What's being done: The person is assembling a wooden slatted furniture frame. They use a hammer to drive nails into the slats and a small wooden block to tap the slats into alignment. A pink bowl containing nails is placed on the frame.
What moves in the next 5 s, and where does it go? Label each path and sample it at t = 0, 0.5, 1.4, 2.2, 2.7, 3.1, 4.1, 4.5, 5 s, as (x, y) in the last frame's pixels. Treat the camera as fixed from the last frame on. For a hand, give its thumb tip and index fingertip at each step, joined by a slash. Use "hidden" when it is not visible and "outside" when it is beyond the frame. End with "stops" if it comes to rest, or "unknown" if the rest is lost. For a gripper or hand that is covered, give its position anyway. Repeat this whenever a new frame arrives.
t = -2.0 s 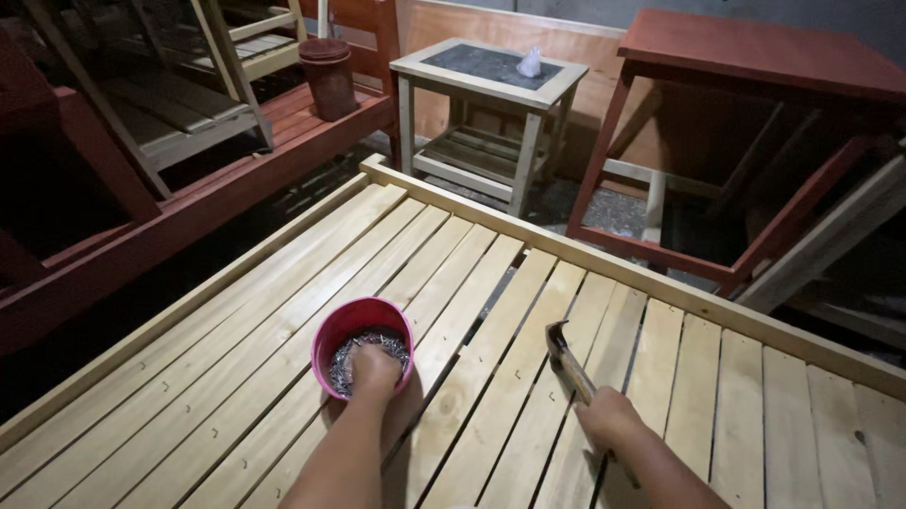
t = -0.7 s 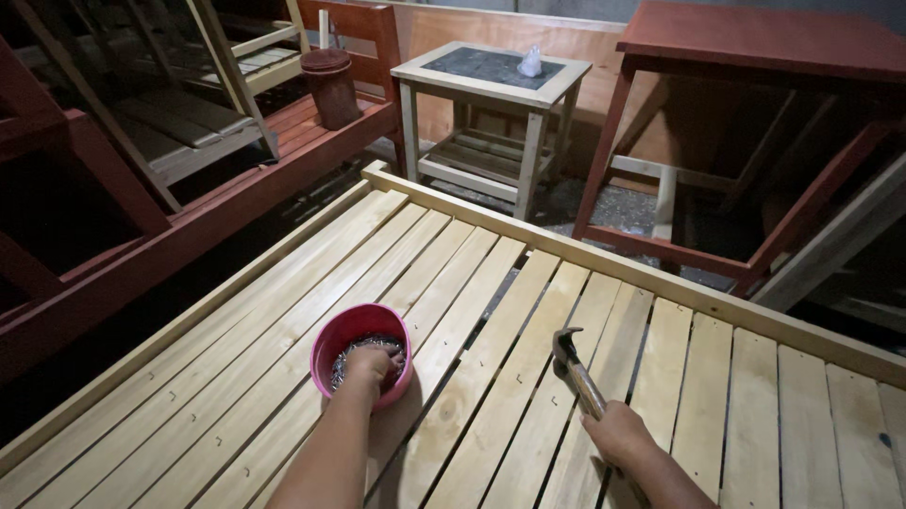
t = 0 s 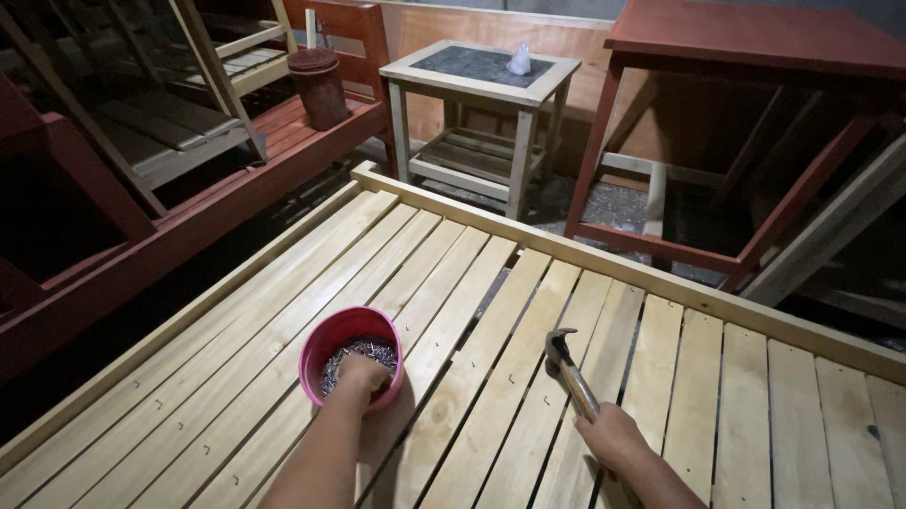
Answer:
claw hammer with wooden handle: (575, 380) (575, 381) (574, 382) (580, 385) (634, 377) (634, 376) (639, 365) (636, 368) (639, 308)
small metal nails: hidden hidden (379, 386) hidden hidden hidden (591, 287) stops
left hand: (389, 376)/(374, 377) (392, 374)/(394, 374) (389, 379)/(392, 369) (516, 368)/(516, 374) (559, 358)/(559, 356) (573, 360)/(571, 361) (591, 287)/(589, 284) (597, 283)/(594, 280) (599, 289)/(597, 285)
right hand: (573, 418)/(595, 420) (574, 421)/(596, 425) (573, 425)/(595, 428) (582, 431)/(590, 436) (625, 409)/(631, 418) (624, 404)/(638, 412) (628, 399)/(647, 404) (627, 404)/(648, 405) (630, 341)/(645, 340)

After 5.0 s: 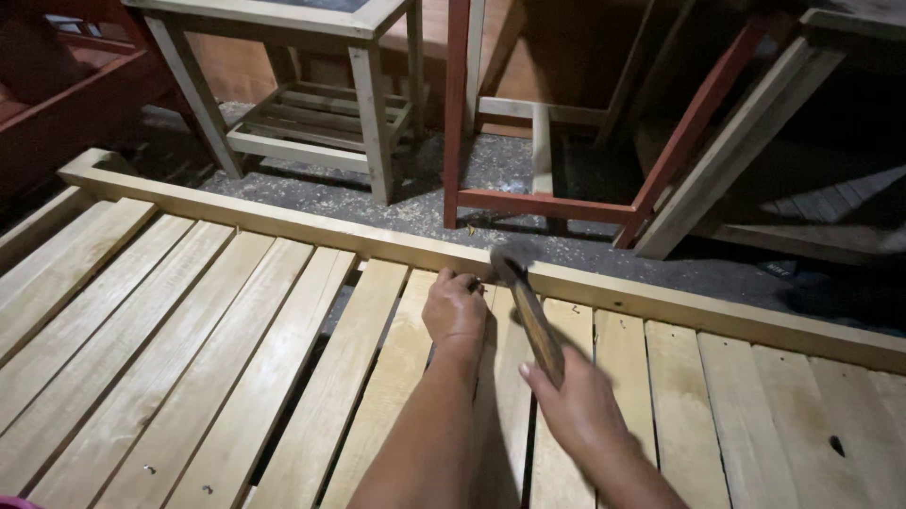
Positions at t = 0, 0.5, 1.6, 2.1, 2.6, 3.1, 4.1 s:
claw hammer with wooden handle: (531, 315) (523, 306) (512, 303) (518, 297) (526, 289) (518, 304) (608, 456)
small metal nails: (478, 286) (478, 289) (455, 284) (455, 282) (456, 282) (456, 283) hidden
left hand: (480, 288)/(477, 281) (477, 291)/(478, 283) (472, 314)/(477, 314) (473, 322)/(477, 320) (473, 314)/(477, 313) (471, 312)/(477, 314) outside/(458, 500)
right hand: (526, 369)/(545, 356) (520, 353)/(538, 342) (506, 345)/(523, 348) (518, 346)/(540, 350) (519, 342)/(539, 350) (517, 348)/(531, 355) outside

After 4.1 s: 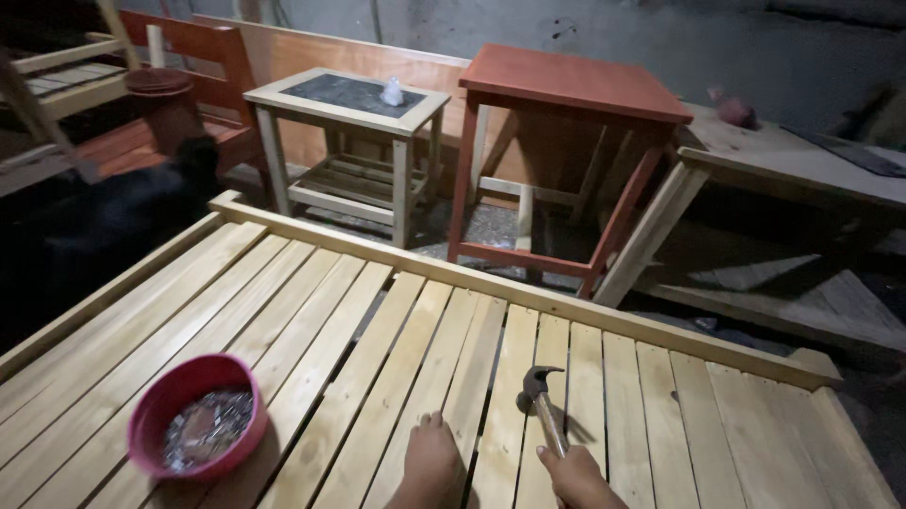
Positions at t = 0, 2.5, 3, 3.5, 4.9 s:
claw hammer with wooden handle: (546, 413) hidden hidden hidden (521, 489)
left hand: (451, 449)/(444, 440) (452, 492)/(446, 490) outside/(446, 500) outside/(446, 496) outside/(443, 483)

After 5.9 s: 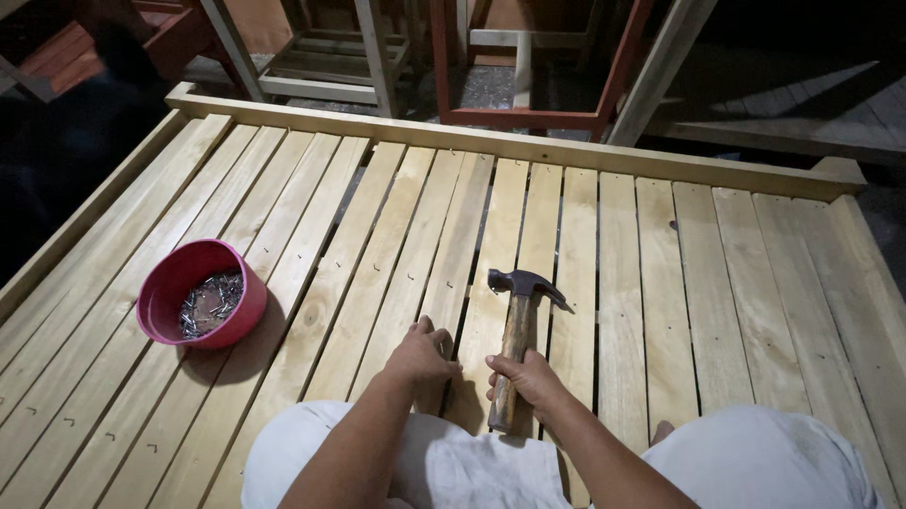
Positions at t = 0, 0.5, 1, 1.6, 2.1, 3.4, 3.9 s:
claw hammer with wooden handle: (518, 329) (529, 322) (529, 306) (545, 313) (555, 311) (528, 306) (508, 292)
left hand: (458, 372)/(446, 346) (457, 370)/(447, 349) (458, 366)/(448, 346) (457, 369)/(450, 351) (456, 370)/(453, 345) (435, 315)/(419, 290) (319, 290)/(291, 259)
right hand: (488, 358)/(499, 361) (504, 345)/(506, 348) (511, 330)/(516, 336) (525, 333)/(528, 338) (534, 330)/(541, 338) (520, 325)/(512, 326) (503, 299)/(492, 306)

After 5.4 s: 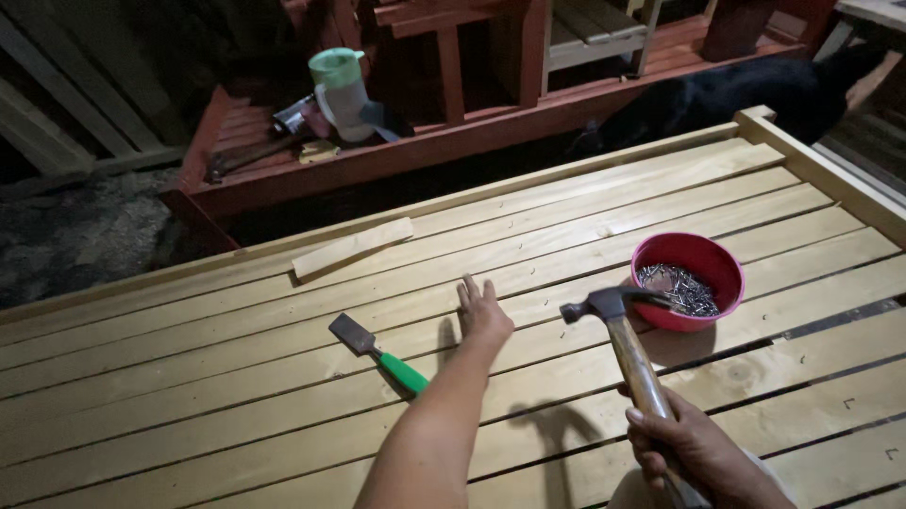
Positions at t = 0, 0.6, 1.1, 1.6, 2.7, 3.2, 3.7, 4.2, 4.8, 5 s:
claw hammer with wooden handle: (631, 359) (577, 313) (567, 319) (578, 333) outside outside outside outside outside outside
small tapered wooden block: (353, 247) (353, 247) (353, 247) (356, 256) (761, 278) outside outside outside outside outside
left hand: (500, 316)/(486, 279) (421, 290)/(406, 260) (398, 275)/(364, 251) (382, 267)/(358, 241) (753, 246)/(748, 252) outside outside outside outside outside
right hand: (624, 406)/(617, 395) (577, 366)/(575, 351) (573, 377)/(575, 355) (583, 395)/(587, 357) outside outside outside outside outside outside

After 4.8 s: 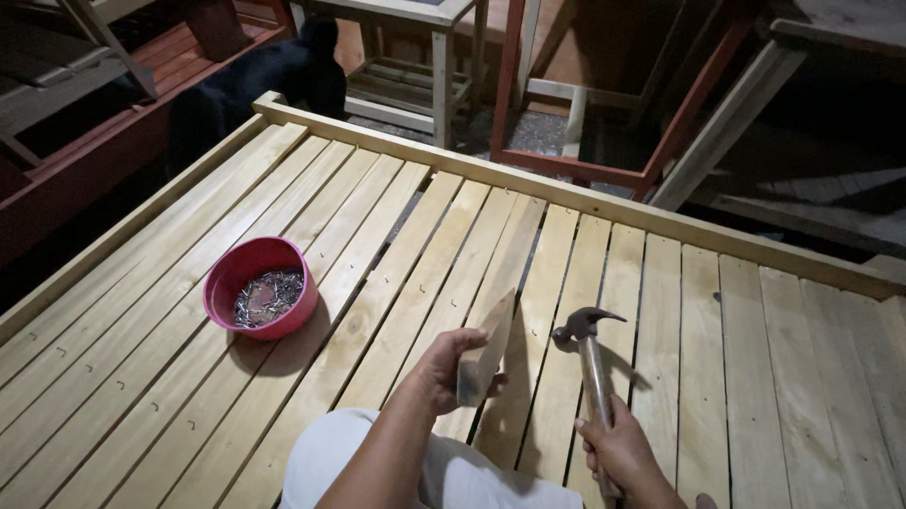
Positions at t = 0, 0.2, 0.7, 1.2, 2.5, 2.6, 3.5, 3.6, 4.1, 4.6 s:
claw hammer with wooden handle: (595, 379) (608, 372) (609, 380) (623, 350) (679, 295) (684, 293) (660, 297) (660, 293) (667, 282) (660, 290)
small tapered wooden block: (486, 352) (486, 349) (546, 357) (569, 354) (596, 266) (598, 265) (599, 263) (598, 261) (600, 250) (597, 253)
left hand: (482, 335)/(499, 351) (488, 336)/(500, 338) (548, 368)/(545, 339) (567, 376)/(549, 353) (596, 302)/(588, 238) (600, 301)/(593, 235) (609, 301)/(602, 235) (608, 298)/(602, 238) (606, 290)/(598, 230) (605, 293)/(600, 230)
right hand: (576, 418)/(590, 403) (585, 407)/(595, 406) (590, 413)/(597, 410) (604, 391)/(615, 380) (652, 358)/(671, 340) (655, 361)/(675, 348) (653, 366)/(680, 344) (655, 366)/(683, 341) (664, 347)/(690, 337) (657, 355)/(678, 346)

